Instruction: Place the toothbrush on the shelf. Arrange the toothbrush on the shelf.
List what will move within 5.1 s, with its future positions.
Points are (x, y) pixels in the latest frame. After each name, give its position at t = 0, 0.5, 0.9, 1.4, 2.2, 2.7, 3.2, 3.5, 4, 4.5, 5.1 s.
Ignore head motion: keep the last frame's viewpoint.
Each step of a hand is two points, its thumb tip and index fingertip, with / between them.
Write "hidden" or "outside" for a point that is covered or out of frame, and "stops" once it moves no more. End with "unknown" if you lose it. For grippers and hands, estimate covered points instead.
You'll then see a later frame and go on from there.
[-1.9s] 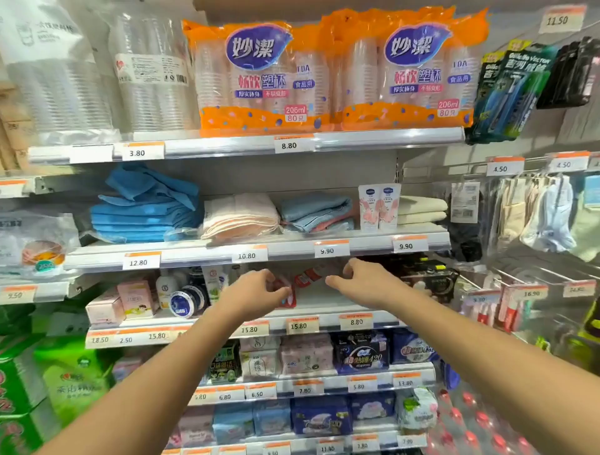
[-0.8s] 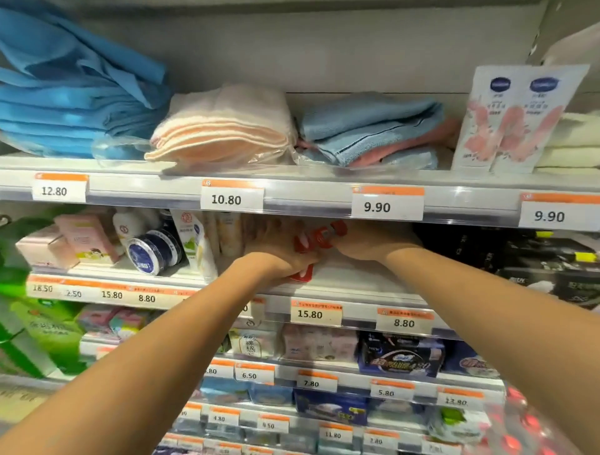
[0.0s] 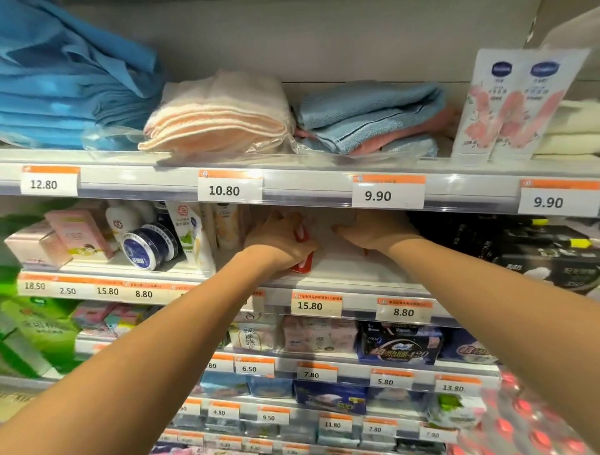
blue Colgate toothbrush pack: (296, 253) (296, 253) (319, 254) (309, 249) stops
pink Colgate toothbrush pack: (361, 239) (378, 239) (402, 237) (405, 248) (403, 255) (398, 260) (399, 259) (402, 258) (405, 257) stops
left hand: (315, 241)/(304, 229) (282, 228)/(281, 230) (309, 248)/(321, 227) (351, 271)/(362, 258) (376, 259)/(356, 263) (377, 263)/(357, 269) (379, 260)/(361, 254) (383, 260)/(367, 254) (386, 258)/(368, 243) (390, 262)/(376, 255) (397, 260)/(384, 250)
right hand: (339, 222)/(345, 213) (376, 225)/(381, 228) (397, 228)/(405, 228) (402, 242)/(409, 243) (396, 246)/(408, 250) (405, 258)/(398, 242) (412, 259)/(406, 246) (414, 260)/(410, 247) (415, 258)/(413, 247) (424, 266)/(418, 248) (424, 266)/(420, 250)

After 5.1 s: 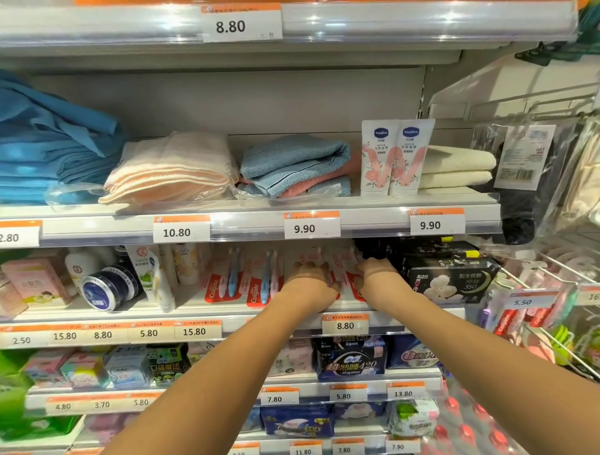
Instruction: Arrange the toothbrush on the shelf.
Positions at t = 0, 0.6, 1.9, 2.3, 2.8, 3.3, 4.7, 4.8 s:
blue Colgate toothbrush pack: (262, 277) (269, 278) (276, 278) (277, 278) (276, 277) (269, 277) (268, 270) (268, 270)
left hand: (338, 280)/(329, 273) (305, 260)/(289, 286) (232, 285)/(233, 282) (231, 287)/(233, 282) (234, 284)/(238, 270) (229, 295)/(214, 297) (220, 311)/(208, 308) (213, 315)/(205, 315)
right hand: (366, 283)/(363, 270) (327, 259)/(335, 278) (268, 282)/(275, 278) (271, 284)/(277, 282) (265, 282)/(274, 275) (257, 288)/(278, 287) (260, 289)/(277, 276) (263, 289)/(277, 277)

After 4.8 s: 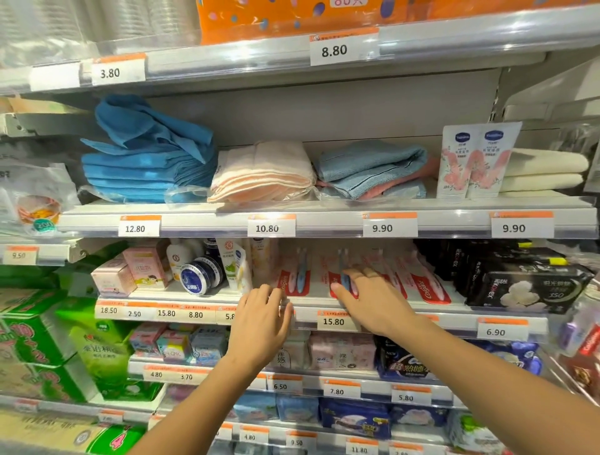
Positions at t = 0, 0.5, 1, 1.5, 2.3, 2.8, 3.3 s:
left hand: (289, 305)/(282, 305) (286, 303)/(281, 305) (285, 301)/(282, 302) (286, 302)/(281, 304) (287, 302)/(282, 303) (286, 302)/(282, 303) (299, 287)/(285, 288)
right hand: (335, 284)/(344, 275) (297, 279)/(297, 266) (289, 286)/(298, 292) (285, 289)/(300, 295) (339, 284)/(344, 282) (335, 281)/(342, 274) (348, 271)/(363, 273)

